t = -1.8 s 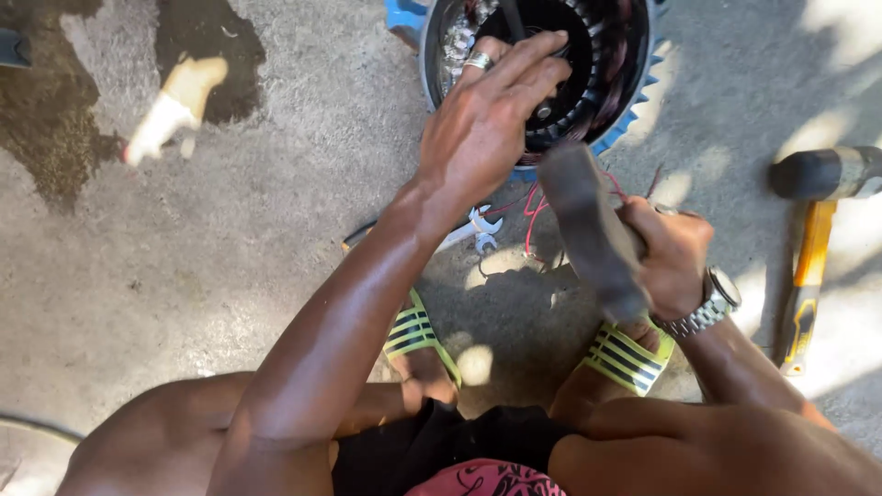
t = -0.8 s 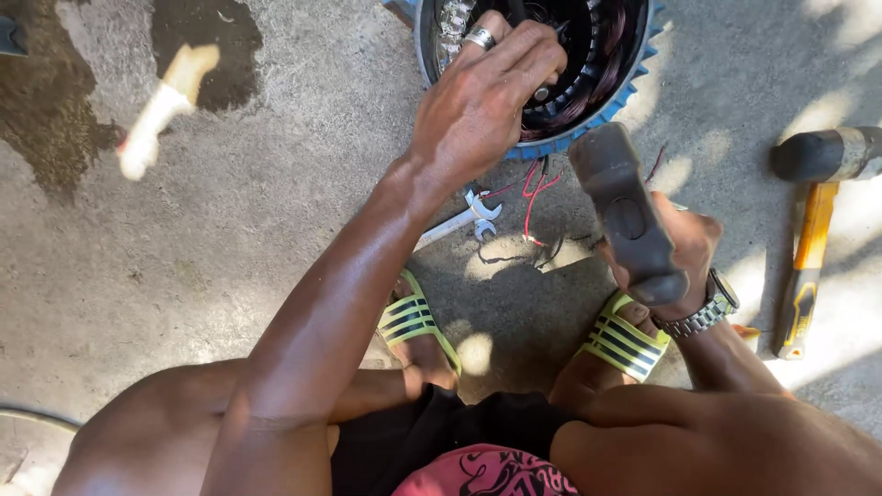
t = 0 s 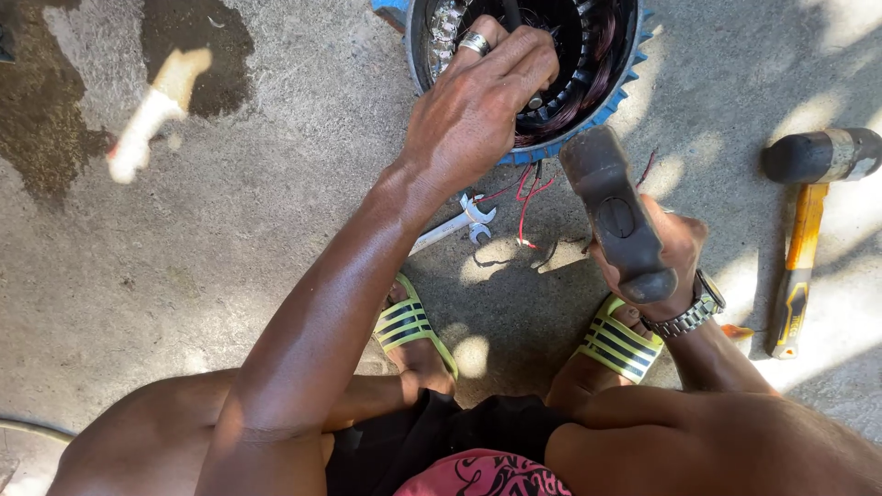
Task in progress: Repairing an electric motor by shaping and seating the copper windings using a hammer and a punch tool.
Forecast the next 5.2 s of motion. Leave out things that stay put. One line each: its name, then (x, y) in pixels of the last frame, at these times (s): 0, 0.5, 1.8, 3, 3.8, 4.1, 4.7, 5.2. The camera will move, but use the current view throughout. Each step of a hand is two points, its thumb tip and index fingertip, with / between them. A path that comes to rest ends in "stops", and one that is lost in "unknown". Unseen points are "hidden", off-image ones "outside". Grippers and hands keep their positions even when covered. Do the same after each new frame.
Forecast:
ball-peen hammer with dark handle: (623, 223) (590, 238) (604, 201) (596, 210) (588, 183) (608, 222) (598, 224) (602, 168)
dark steel punch (chisel): (522, 50) (524, 50) (516, 41) (514, 40) (518, 38) (526, 39) (526, 34) (535, 36)
left hand: (506, 89)/(555, 63) (518, 93)/(559, 59) (516, 75)/(548, 48) (522, 78)/(548, 50) (519, 81)/(551, 44) (509, 76)/(556, 35) (521, 64)/(556, 29) (511, 72)/(559, 32)
right hand: (592, 238)/(615, 233) (565, 232)/(592, 222) (579, 226)/(612, 219) (581, 230)/(606, 219) (568, 212)/(600, 206) (584, 209)/(607, 208) (584, 205)/(609, 201) (585, 191)/(609, 201)

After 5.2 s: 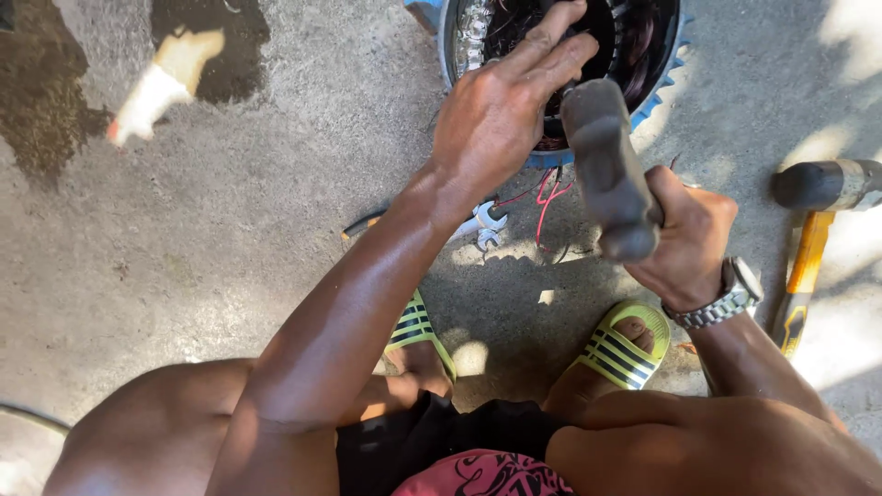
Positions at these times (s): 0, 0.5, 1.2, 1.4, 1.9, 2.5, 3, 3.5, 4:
ball-peen hammer with dark handle: (620, 182) (612, 235) (609, 180) (649, 261) (601, 168) (598, 172) (730, 205) outside (718, 363)
dark steel punch (chisel): (562, 50) (555, 57) (555, 53) (562, 37) hidden hidden (546, 53) (533, 17) outside
left hand: (535, 83)/(587, 48) (534, 80)/(579, 44) (540, 77)/(580, 37) (553, 74)/(589, 30) (547, 81)/(583, 31) (544, 86)/(576, 29) (539, 76)/(577, 44) (547, 55)/(580, 17) (537, 38)/(541, 2)
right hand: (602, 204)/(626, 215) (587, 223)/(619, 221) (594, 217)/(630, 217) (605, 223)/(617, 185) (580, 213)/(617, 213) (584, 203)/(620, 205) (707, 221)/(741, 204) (793, 300)/(789, 330) (681, 369)/(660, 375)

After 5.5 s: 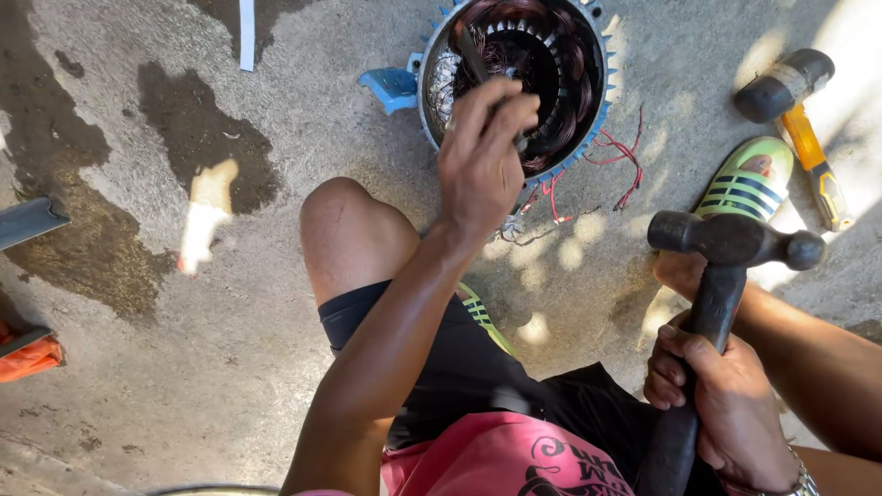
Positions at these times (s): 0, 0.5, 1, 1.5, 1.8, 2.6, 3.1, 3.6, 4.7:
ball-peen hammer with dark handle: (711, 314) (711, 313) (718, 316) (722, 328) (726, 322) (604, 231) (583, 225) stops
dark steel punch (chisel): (493, 91) (513, 103) (533, 115) (524, 87) (521, 85) (511, 92) (514, 82) (515, 79) (521, 80)
left hand: (511, 121)/(537, 104) (547, 138)/(568, 132) (540, 128)/(556, 129) (527, 118)/(558, 99) (510, 131)/(561, 103) (519, 106)/(541, 80) (525, 111)/(546, 84) (518, 112)/(545, 75) (520, 102)/(548, 76)
right hand: (673, 340)/(666, 344) (674, 341)/(667, 341) (677, 345)/(674, 347) (680, 355)/(672, 355) (679, 351)/(683, 367) (573, 240)/(589, 247) (554, 231)/(566, 210) (550, 226)/(570, 221) (556, 229)/(575, 222)

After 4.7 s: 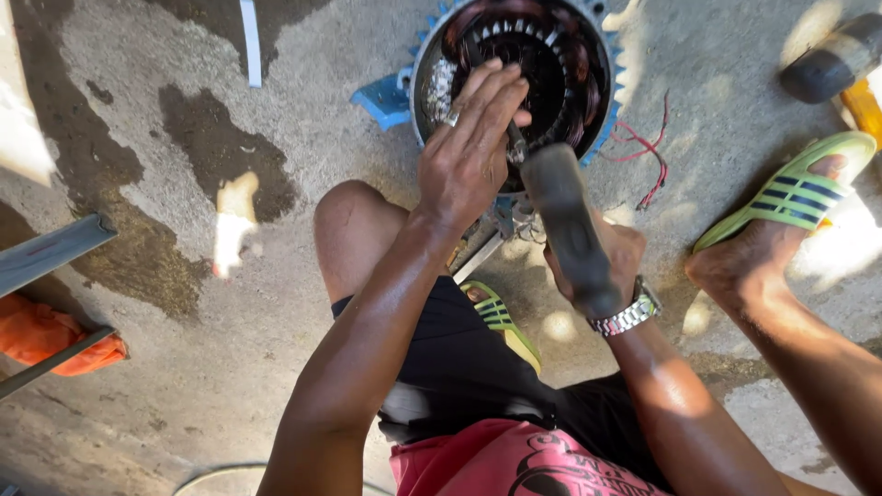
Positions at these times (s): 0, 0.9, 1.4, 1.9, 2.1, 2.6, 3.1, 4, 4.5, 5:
ball-peen hammer with dark handle: (573, 237) (576, 226) (565, 221) (567, 245) (560, 244) (568, 243) (579, 220) (607, 214) (601, 213) (562, 237)
left hand: (500, 117)/(520, 92) (509, 118)/(518, 104) (512, 121)/(523, 100) (521, 121)/(520, 98) (521, 122)/(523, 96) (515, 118)/(525, 95) (520, 131)/(522, 125) (520, 134)/(543, 128) stops
right hand: (544, 241)/(564, 234) (547, 240)/(558, 218) (543, 240)/(553, 224) (538, 243)/(553, 234) (538, 249)/(557, 245) (549, 231)/(558, 230) (553, 237)/(564, 226) (573, 230)/(578, 240) (569, 235)/(584, 251) (540, 253)/(552, 230)

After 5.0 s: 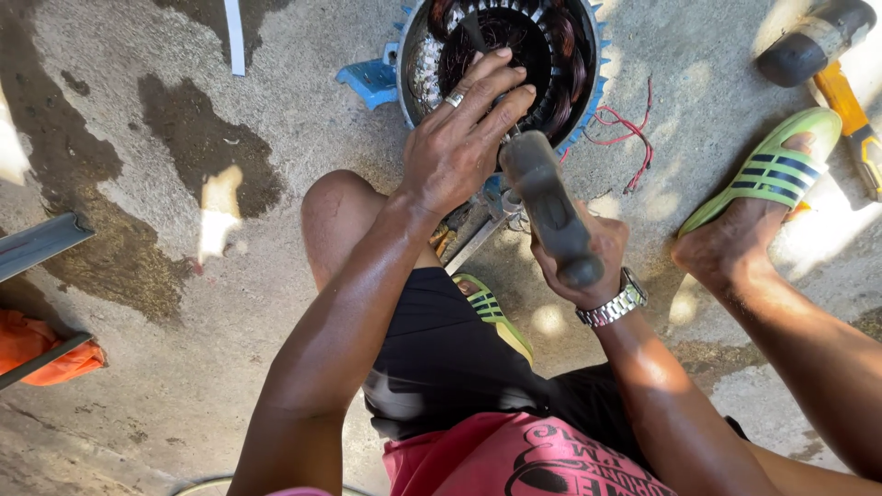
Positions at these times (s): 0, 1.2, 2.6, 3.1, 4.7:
ball-peen hammer with dark handle: (554, 218) (558, 234) (558, 215) (572, 219) (610, 165)
dark steel punch (chisel): (492, 74) (493, 63) (496, 75) (494, 77) (467, 89)
left hand: (507, 116)/(531, 96) (504, 101)/(531, 87) (509, 113)/(536, 97) (498, 113)/(534, 99) (476, 116)/(504, 98)
right hand: (532, 235)/(544, 211) (537, 225)/(551, 231) (543, 225)/(559, 230) (554, 228)/(573, 235) (612, 145)/(625, 123)

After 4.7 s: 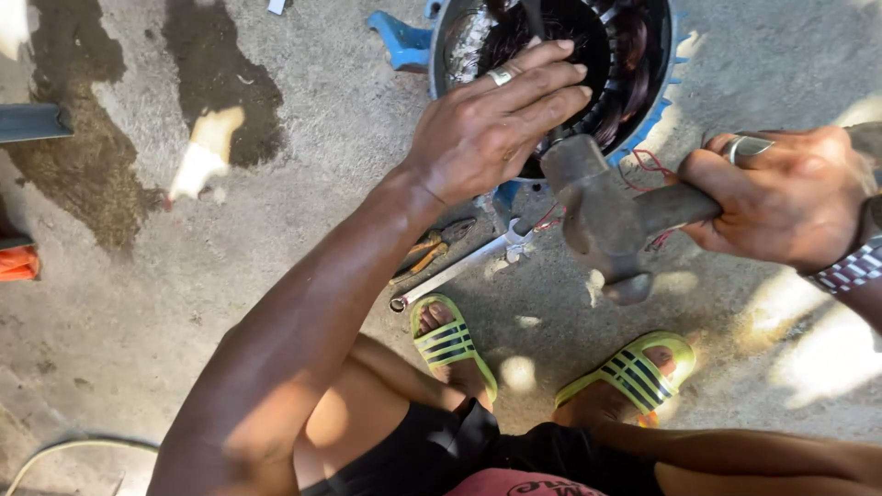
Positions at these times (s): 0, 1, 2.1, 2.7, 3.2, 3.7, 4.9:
ball-peen hammer with dark handle: (668, 209) (656, 234) (656, 204) (656, 240) (651, 250) (645, 204) (636, 201)
left hand: (543, 102)/(584, 90) (546, 106)/(584, 87) (545, 101)/(578, 86) (536, 97)/(575, 76) (536, 95)/(575, 75) (538, 99)/(575, 72) (527, 83)/(578, 60)
right hand: (677, 188)/(702, 166) (654, 222)/(672, 214) (651, 190)/(701, 185) (645, 213)/(681, 218) (639, 225)/(673, 215) (636, 199)/(685, 206) (630, 202)/(673, 193)

